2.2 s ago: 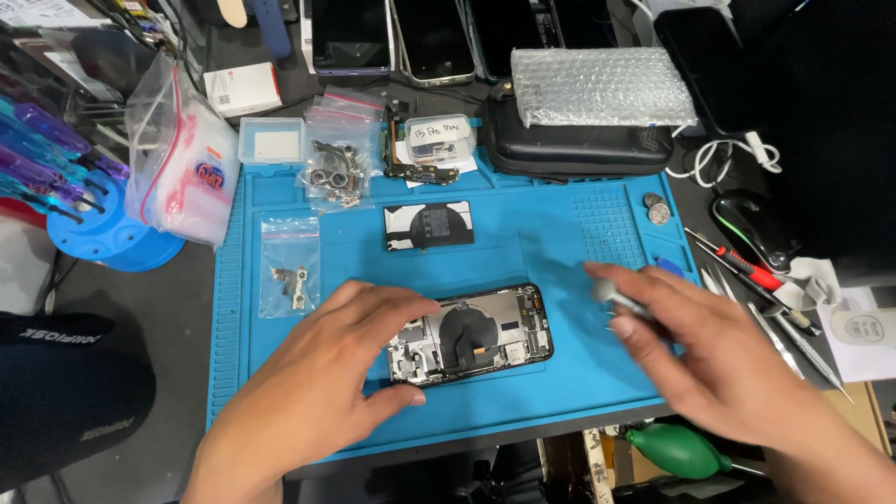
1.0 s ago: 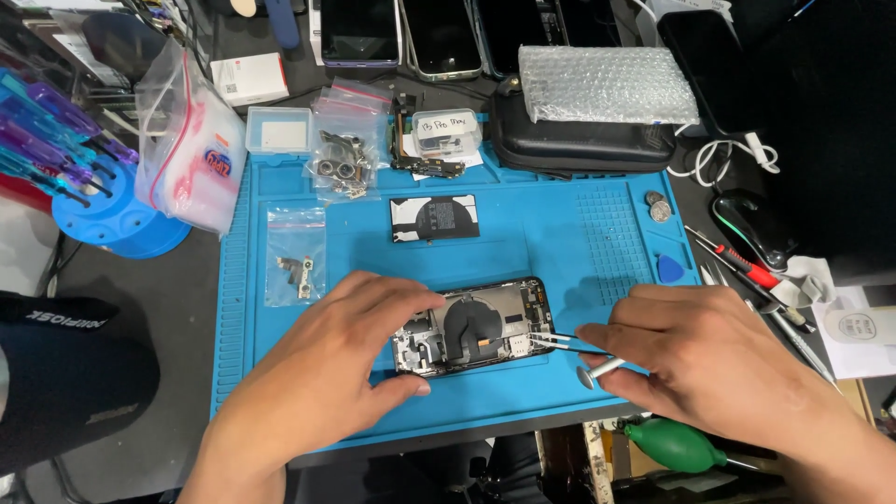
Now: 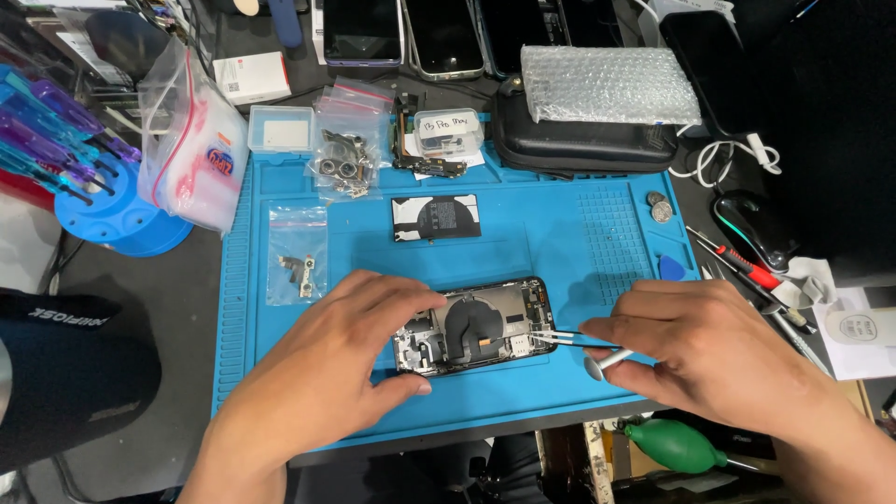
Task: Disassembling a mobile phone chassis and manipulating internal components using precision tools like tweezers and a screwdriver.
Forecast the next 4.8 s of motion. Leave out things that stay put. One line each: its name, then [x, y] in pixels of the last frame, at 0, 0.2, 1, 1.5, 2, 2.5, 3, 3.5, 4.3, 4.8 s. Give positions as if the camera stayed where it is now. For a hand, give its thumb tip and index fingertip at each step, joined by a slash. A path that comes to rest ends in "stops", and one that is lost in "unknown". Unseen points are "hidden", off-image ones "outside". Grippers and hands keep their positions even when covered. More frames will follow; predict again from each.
black-handled metal tweezers: [580, 340] [585, 339] [580, 339] [582, 340] [576, 355] [577, 355] [579, 354] [581, 354] [723, 263] [739, 298]
silver precision screwdriver: [612, 360] [619, 359] [617, 349] [627, 349] [626, 387] [630, 387] [633, 391] [635, 392] [772, 283] [798, 296]
right hand: [600, 370]/[583, 335] [602, 364]/[590, 335] [597, 360]/[581, 335] [610, 364]/[587, 332] [601, 377]/[587, 349] [600, 375]/[586, 350] [602, 378]/[587, 350] [605, 379]/[589, 348] [738, 281]/[743, 256] [755, 303]/[750, 277]

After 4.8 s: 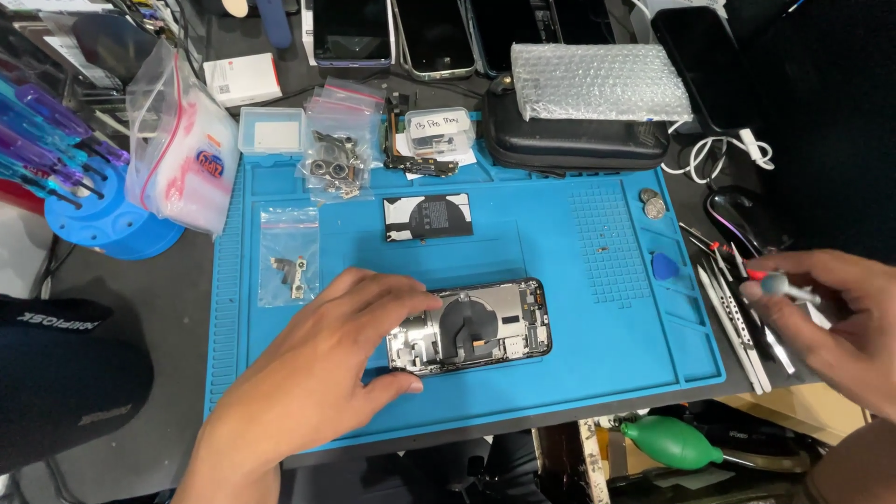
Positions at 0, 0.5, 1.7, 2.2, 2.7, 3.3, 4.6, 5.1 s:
silver precision screwdriver: [792, 291] [790, 286] [782, 306] [735, 283] hidden hidden [759, 322] [759, 322]
red and black screwdriver: [742, 266] [750, 266] [711, 302] [684, 314] [681, 312] [661, 324] [575, 332] [571, 337]
left hand: [416, 385]/[437, 305] [420, 388]/[438, 306] [418, 385]/[436, 304] [408, 387]/[395, 234] [404, 389]/[403, 244] stops
right hand: [749, 299]/[745, 272] [784, 281]/[762, 262] [720, 281]/[770, 237] [732, 297]/[721, 263] [686, 336]/[701, 321] [650, 345]/[647, 343] [579, 350]/[595, 319] [565, 359]/[588, 335]

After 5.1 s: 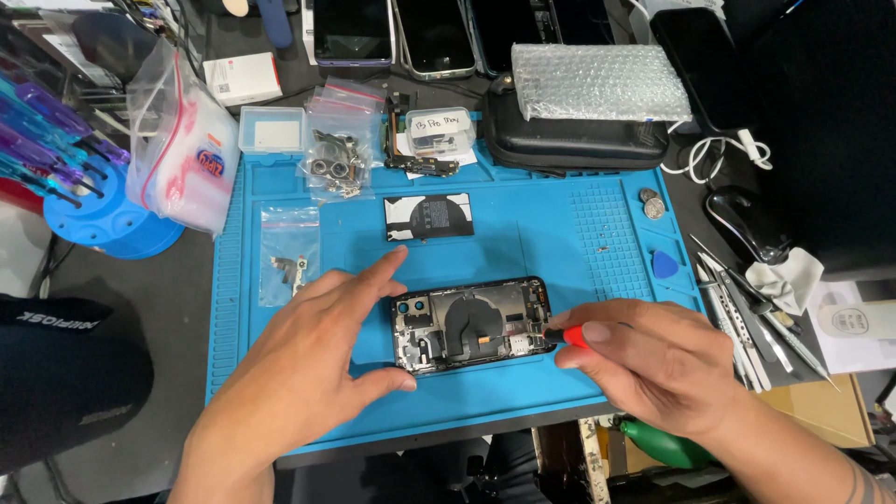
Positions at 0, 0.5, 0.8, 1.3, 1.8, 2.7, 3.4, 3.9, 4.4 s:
right hand: [565, 358]/[589, 335] [555, 361]/[585, 327] [575, 363]/[589, 326] [602, 348]/[592, 323] [604, 342]/[592, 324] [562, 366]/[583, 343] [590, 344]/[587, 317] [588, 346]/[587, 322] [584, 343]/[594, 309]

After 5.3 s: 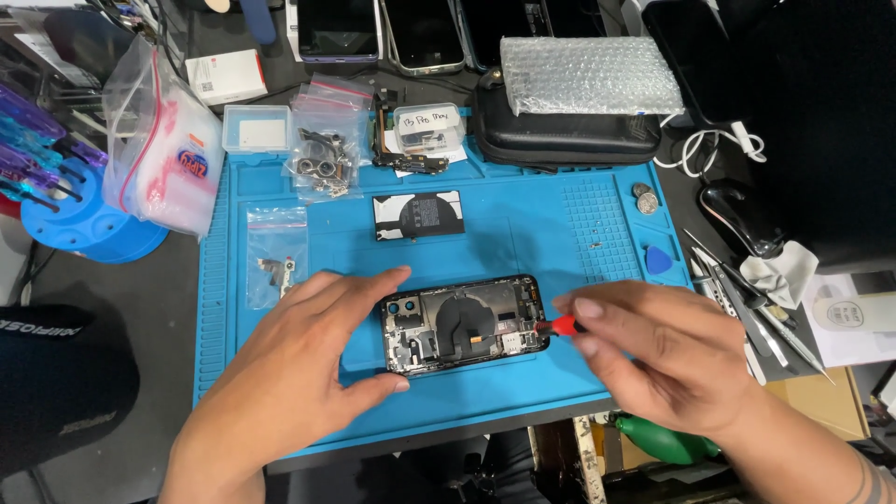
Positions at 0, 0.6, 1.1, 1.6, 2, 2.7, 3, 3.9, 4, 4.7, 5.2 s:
red and black screwdriver: [563, 326] [561, 328] [559, 333] [560, 327] [562, 326] [562, 325] [579, 322] [686, 319] [673, 322] [668, 330] [712, 340]
right hand: [583, 339]/[582, 311] [585, 344]/[579, 323] [584, 347]/[577, 326] [586, 342]/[583, 314] [585, 341]/[581, 311] [578, 342]/[581, 314] [594, 339]/[606, 308] [699, 352]/[699, 313] [677, 345]/[658, 286] [672, 361]/[611, 244] [692, 381]/[687, 298]

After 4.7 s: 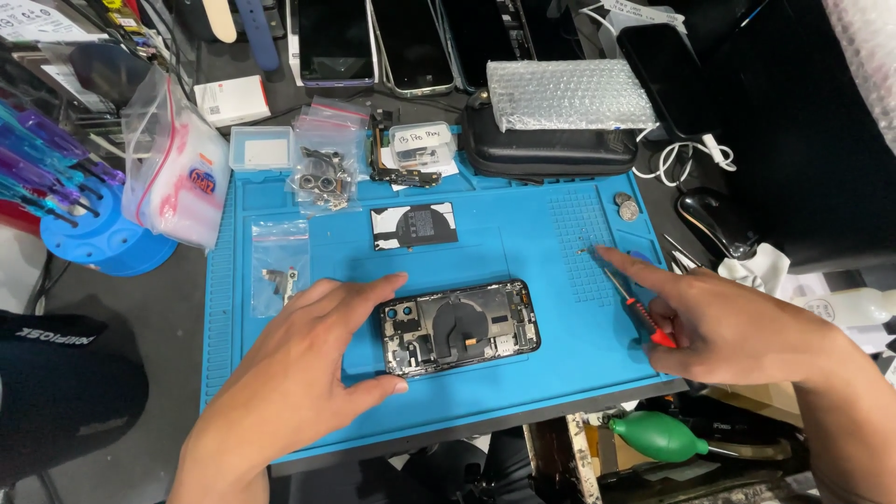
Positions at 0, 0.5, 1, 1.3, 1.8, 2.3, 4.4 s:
silver precision screwdriver: hidden hidden hidden hidden [733, 287] [570, 351] hidden
red and black screwdriver: [652, 328] [695, 337] [658, 333] stops
left hand: [398, 388]/[403, 277] [400, 389]/[405, 278] [401, 388]/[406, 278] [401, 388]/[406, 277] [405, 389]/[412, 281] [407, 388]/[414, 280] [363, 301]/[378, 285]
right hand: [658, 358]/[597, 250] [679, 377]/[670, 299] [703, 327]/[708, 328] [707, 326]/[715, 327] [739, 313]/[733, 259] [543, 359]/[519, 323] outside

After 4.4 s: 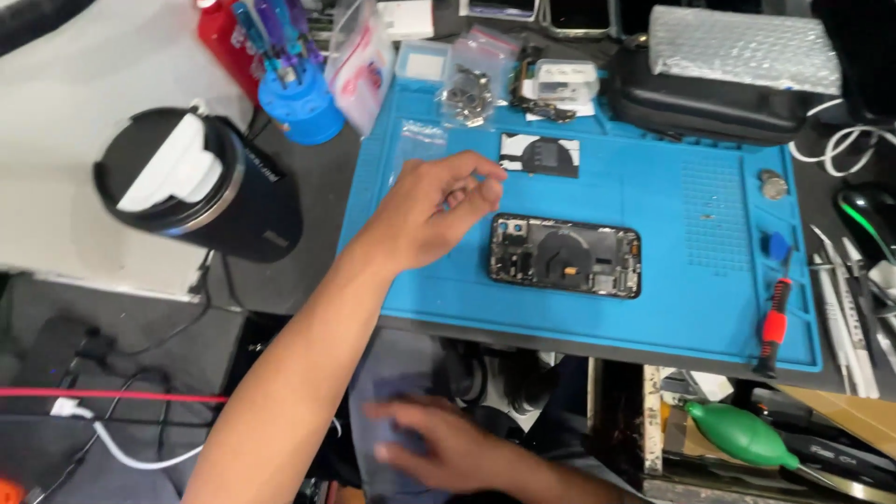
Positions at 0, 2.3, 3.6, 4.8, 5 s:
left hand: [498, 189]/[505, 190] [527, 288]/[538, 199] [520, 296]/[535, 212] stops
right hand: [381, 451]/[363, 410] outside/[743, 488] [643, 336]/[642, 337] [642, 323]/[638, 321] [639, 330]/[640, 329]

